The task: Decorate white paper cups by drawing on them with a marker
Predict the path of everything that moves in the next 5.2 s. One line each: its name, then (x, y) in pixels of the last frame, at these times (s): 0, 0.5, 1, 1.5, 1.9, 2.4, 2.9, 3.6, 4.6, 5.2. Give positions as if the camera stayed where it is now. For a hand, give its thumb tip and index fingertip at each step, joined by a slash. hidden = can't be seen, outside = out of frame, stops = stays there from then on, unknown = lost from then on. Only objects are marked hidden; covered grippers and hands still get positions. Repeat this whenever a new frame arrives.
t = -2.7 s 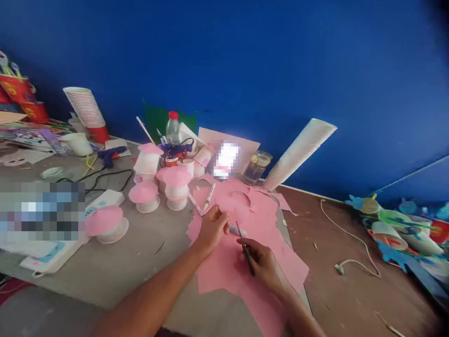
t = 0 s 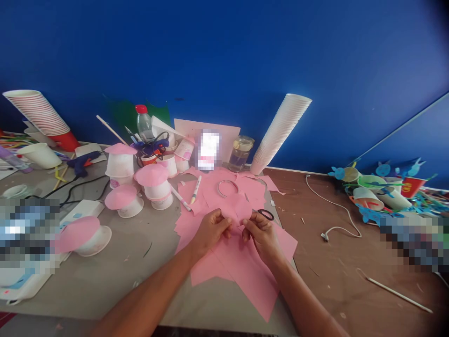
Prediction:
pink paper circle cone: (236, 210) (236, 210) (236, 211) (235, 210) (235, 210) (236, 212) (235, 214) (234, 218) (239, 217) (241, 224)
left hand: (235, 218)/(229, 224) (236, 219)/(229, 225) (236, 220)/(231, 223) (236, 222)/(228, 224) (234, 222)/(232, 225) (236, 221)/(231, 226) (232, 217)/(223, 226) (232, 219)/(231, 223) (240, 224)/(232, 235) (234, 228)/(228, 232)
right hand: (241, 219)/(243, 222) (241, 218)/(244, 222) (240, 217)/(242, 223) (241, 219)/(243, 222) (239, 222)/(243, 224) (235, 222)/(241, 230) (233, 224)/(242, 232) (234, 225)/(237, 226) (237, 222)/(244, 233) (247, 217)/(249, 233)

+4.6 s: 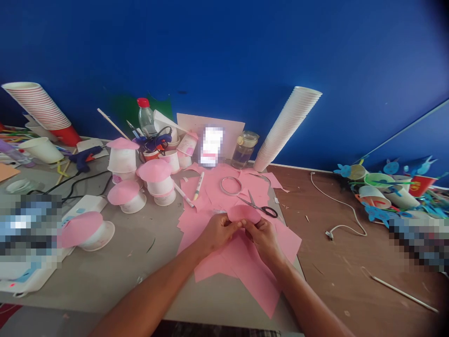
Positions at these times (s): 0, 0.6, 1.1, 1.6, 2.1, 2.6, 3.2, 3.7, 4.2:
pink paper circle cone: (243, 214) (245, 221) (243, 219) (243, 219) (242, 220) (242, 218) (244, 217) (241, 222) (240, 223)
left hand: (244, 221)/(236, 232) (238, 225)/(232, 229) (238, 223)/(231, 228) (239, 221)/(231, 227) (240, 221)/(228, 227) (240, 220)/(230, 227) (241, 219)/(229, 227) (238, 217)/(228, 226) (237, 216)/(225, 225)
right hand: (241, 219)/(248, 230) (251, 214)/(253, 230) (250, 215)/(249, 227) (248, 216)/(246, 225) (248, 216)/(244, 222) (249, 216)/(247, 225) (249, 216)/(252, 226) (245, 217)/(245, 227) (245, 217)/(249, 230)

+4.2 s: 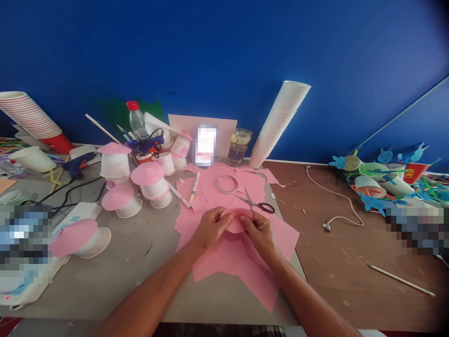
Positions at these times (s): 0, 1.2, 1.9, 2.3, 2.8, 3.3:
left hand: (233, 215)/(221, 224) (232, 217)/(222, 224) (233, 215)/(231, 224) (233, 218)/(231, 224) (231, 218)/(226, 223) (232, 222)/(220, 227)

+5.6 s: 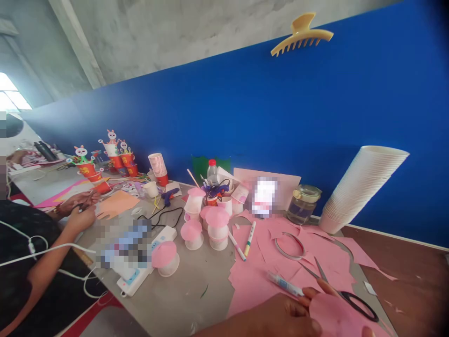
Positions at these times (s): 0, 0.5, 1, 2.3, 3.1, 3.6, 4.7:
pink paper circle cone: (337, 317) (334, 275) (315, 268) (318, 272) (314, 272) (311, 273) (302, 278)
small glue tube: (286, 285) (292, 290) (290, 281) (255, 238) (249, 227) stops
left hand: (323, 329)/outside (289, 272)/(287, 284) (261, 254)/(268, 256) (251, 250)/(256, 242) (256, 258)/(261, 255) (257, 256)/(265, 258) (259, 253)/(263, 248)

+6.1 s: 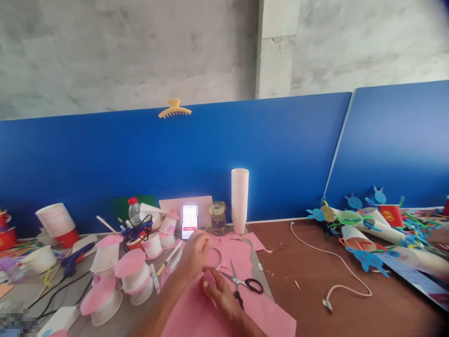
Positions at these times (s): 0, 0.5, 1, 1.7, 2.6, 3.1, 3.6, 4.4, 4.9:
pink paper circle cone: (210, 285) (212, 282) (213, 284) (214, 287) (217, 274) (213, 274) (204, 289) (204, 288) (196, 291)
white paper cup: (240, 174) (242, 174) (242, 169) (195, 257) (208, 279) (188, 281) (179, 279) outside outside
left hand: (209, 238)/(211, 244) (238, 174)/(241, 177) (240, 172)/(239, 173) (188, 266)/(183, 267) (203, 287)/(194, 272) (185, 272)/(191, 267) (175, 270)/(184, 264) outside/(228, 322) outside

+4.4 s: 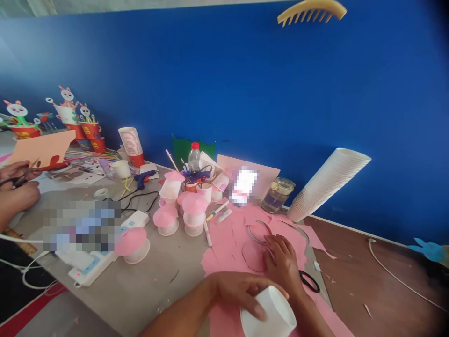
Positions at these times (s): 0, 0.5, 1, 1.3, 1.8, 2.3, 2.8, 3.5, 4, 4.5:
white paper cup: (269, 315) (267, 318) (266, 316) (265, 316) (254, 277) (247, 272) (245, 270) (246, 273) (232, 248) (242, 248)
white marker with yellow cap: (217, 211) (217, 211) (213, 210) (248, 218) (268, 253) (276, 287) (274, 283) (275, 281) (270, 278) (332, 280)
left hand: (265, 320)/(290, 304) outside/(292, 328) unknown
right hand: (268, 249)/(263, 238) (234, 213)/(227, 214) (211, 214)/(209, 211) (246, 219)/(242, 219) (265, 247)/(259, 250) (265, 264)/(263, 269) (263, 261)/(268, 270) (262, 258)/(270, 273) (267, 258)/(260, 258) (334, 271)/(317, 249)

